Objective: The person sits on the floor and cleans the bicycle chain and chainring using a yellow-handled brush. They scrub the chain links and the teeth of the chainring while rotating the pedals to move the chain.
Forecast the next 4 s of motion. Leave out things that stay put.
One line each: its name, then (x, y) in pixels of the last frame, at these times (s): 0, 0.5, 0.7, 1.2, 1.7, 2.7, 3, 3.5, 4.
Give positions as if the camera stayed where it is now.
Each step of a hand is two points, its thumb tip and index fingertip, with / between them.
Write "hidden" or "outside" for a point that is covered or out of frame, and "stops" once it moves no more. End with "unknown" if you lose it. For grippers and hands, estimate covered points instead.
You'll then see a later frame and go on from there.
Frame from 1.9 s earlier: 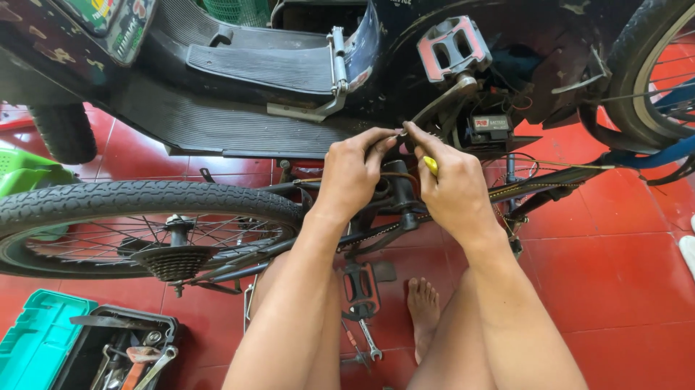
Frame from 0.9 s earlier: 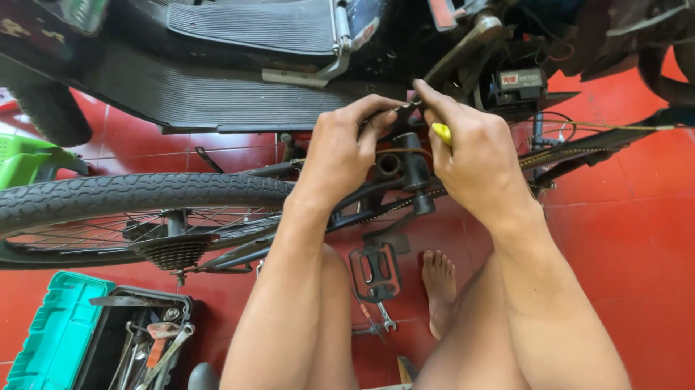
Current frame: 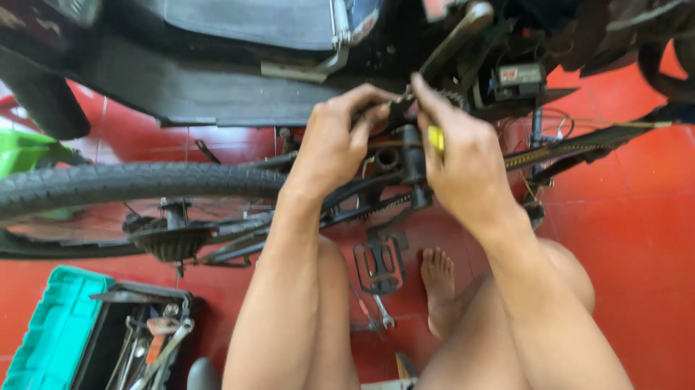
yellow-handled brush: (437, 139) (427, 138) (429, 142) (428, 133) (447, 158) (484, 164) (414, 133) (416, 158) (424, 128)
small folded piece of sandpaper: (416, 80) (404, 80) (406, 85) (403, 79) (411, 95) (437, 104) (400, 81) (402, 105) (408, 73)
left hand: (378, 116)/(389, 102) (386, 110)/(395, 91) (385, 110)/(395, 93) (383, 111)/(393, 93) (391, 111)/(396, 91) (398, 108)/(394, 96) (390, 102)/(394, 102) (385, 98)/(391, 98) (406, 93)/(408, 95)
right hand: (424, 125)/(417, 80) (421, 137)/(408, 80) (422, 141)/(410, 85) (424, 133)/(407, 79) (429, 141)/(417, 97) (453, 140)/(437, 107) (410, 120)/(397, 77) (413, 144)/(396, 107) (415, 114)/(405, 67)

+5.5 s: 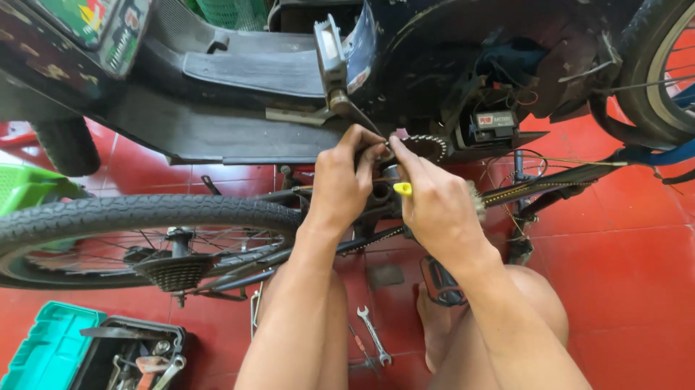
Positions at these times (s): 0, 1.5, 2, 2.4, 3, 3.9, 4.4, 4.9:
yellow-handled brush: (405, 188) (427, 207) (393, 167) (386, 169) (408, 178) (396, 170) (416, 194) (383, 164)
small folded piece of sandpaper: (392, 138) (408, 160) (385, 121) (382, 118) (393, 128) (387, 123) (398, 140) (379, 119)
right hand: (404, 174)/(385, 135) (427, 198)/(401, 158) (395, 152)/(379, 119) (395, 156)/(380, 112) (404, 160)/(389, 124) (397, 157)/(382, 118) (409, 169)/(392, 135) (392, 148)/(376, 113)

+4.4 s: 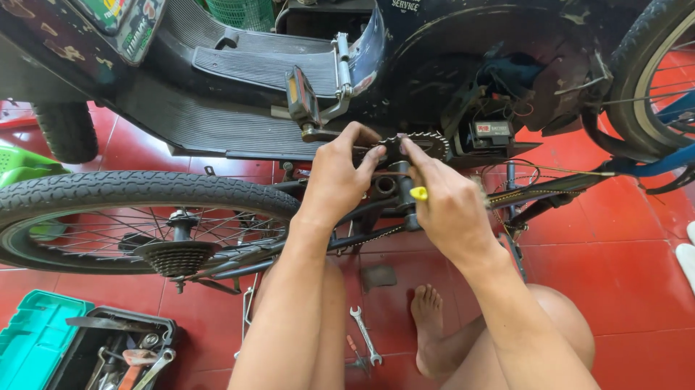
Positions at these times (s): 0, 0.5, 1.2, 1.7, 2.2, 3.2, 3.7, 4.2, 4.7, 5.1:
yellow-handled brush: (420, 194) (388, 165) (416, 183) (408, 160) (393, 163) (424, 185) (428, 163) (499, 125) (465, 109) (476, 109)
small folded piece of sandpaper: (405, 141) (386, 120) (403, 138) (392, 119) (390, 120) (407, 129) hidden hidden hidden hidden
left hand: (381, 151)/(378, 142) (378, 146)/(382, 144) (385, 146)/(393, 137) (383, 143)/(392, 136) (381, 147)/(389, 140) (399, 139)/(395, 116) (365, 128)/(356, 119) (369, 144)/(368, 135) stops
right hand: (414, 170)/(400, 136) (397, 149)/(384, 115) (407, 169)/(400, 137) (398, 147)/(390, 115) (397, 159)/(385, 118) (393, 165)/(409, 136) (414, 162)/(416, 166) (482, 111)/(498, 114) (454, 106)/(471, 111) (465, 103)/(477, 104)

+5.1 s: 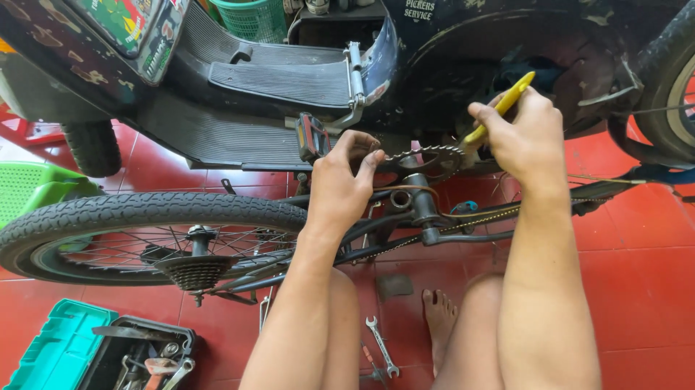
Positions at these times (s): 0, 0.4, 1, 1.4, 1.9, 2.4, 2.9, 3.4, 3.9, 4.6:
yellow-handled brush: (491, 117) (498, 110) (487, 137) (469, 120) (481, 105) (510, 128) (515, 119) (494, 131) (496, 117) (504, 123)
left hand: (377, 159)/(375, 148) (373, 157)/(373, 147) (370, 153)/(371, 147) (390, 153)/(389, 141) (384, 156)/(385, 144) (374, 151)/(379, 144) (379, 156)/(380, 143) (378, 156)/(380, 143) (365, 158)/(368, 145) (366, 160)/(371, 154)
right hand: (480, 111)/(492, 112) (485, 100)/(497, 103) (476, 138)/(478, 145) (456, 109)/(471, 107) (467, 100)/(481, 101) (500, 116)/(512, 125) (507, 118)/(519, 99) (485, 135)/(487, 131) (506, 105)/(506, 105) (515, 107)/(510, 114)

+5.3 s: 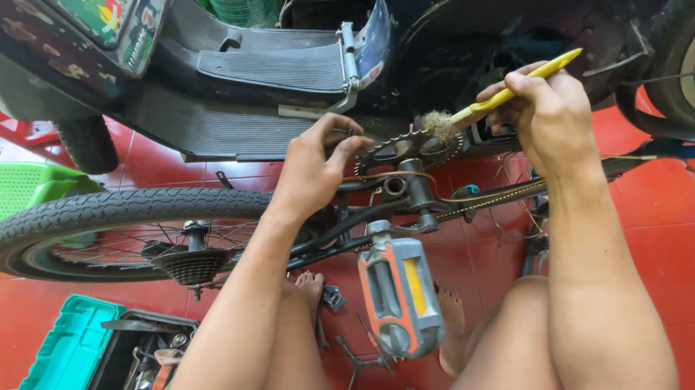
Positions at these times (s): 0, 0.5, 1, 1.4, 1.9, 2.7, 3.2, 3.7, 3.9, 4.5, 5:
yellow-handled brush: (496, 100) (490, 130) (481, 121) (490, 120) (538, 153) (507, 187) (456, 215) (460, 167) (433, 156) (424, 158) (460, 178)
small folded piece of sandpaper: hidden hidden hidden hidden hidden (360, 141) (415, 170) (435, 133) (420, 119) (418, 120) (444, 137)
left hand: (354, 143)/(357, 135) (355, 148)/(355, 139) (350, 148)/(353, 140) (362, 150)/(364, 137) (388, 153)/(384, 143) (354, 153)/(355, 143) (415, 180)/(419, 165) (414, 145)/(417, 127) (410, 139)/(418, 135) (405, 139)/(414, 135) (412, 141)/(410, 136)
right hand: (521, 79)/(514, 74) (493, 119)/(483, 126) (483, 118)/(478, 117) (491, 119)/(485, 118) (526, 165)/(538, 144) (491, 180)/(493, 178) (411, 201)/(420, 175) (439, 152)/(440, 124) (423, 142)/(417, 114) (420, 144)/(415, 114) (446, 161)/(444, 128)

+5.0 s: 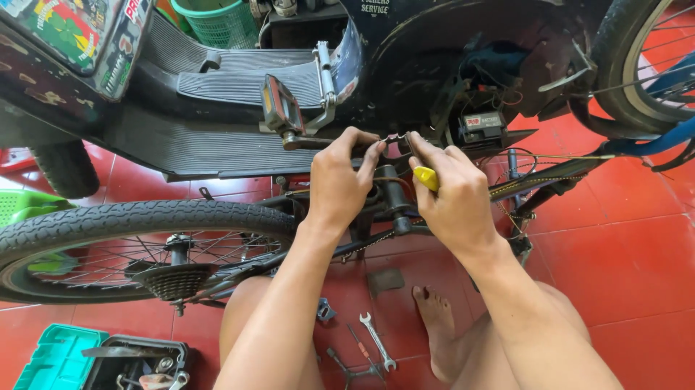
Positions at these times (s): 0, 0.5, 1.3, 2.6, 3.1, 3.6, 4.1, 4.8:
yellow-handled brush: (428, 179) (407, 159) (451, 166) (420, 166) (417, 159) (419, 166) (421, 167) (413, 165)
small folded piece of sandpaper: (409, 141) (396, 126) (421, 131) (402, 129) (401, 124) (404, 130) (405, 132) (399, 127)
left hand: (380, 145)/(379, 141) (382, 143)/(383, 140) stops
right hand: (414, 163)/(409, 132) (401, 150)/(396, 120) (426, 146)/(426, 129) (407, 150)/(402, 125) (405, 147)/(400, 121) (408, 152)/(402, 128) (408, 154)/(403, 128) (404, 149)/(397, 122)

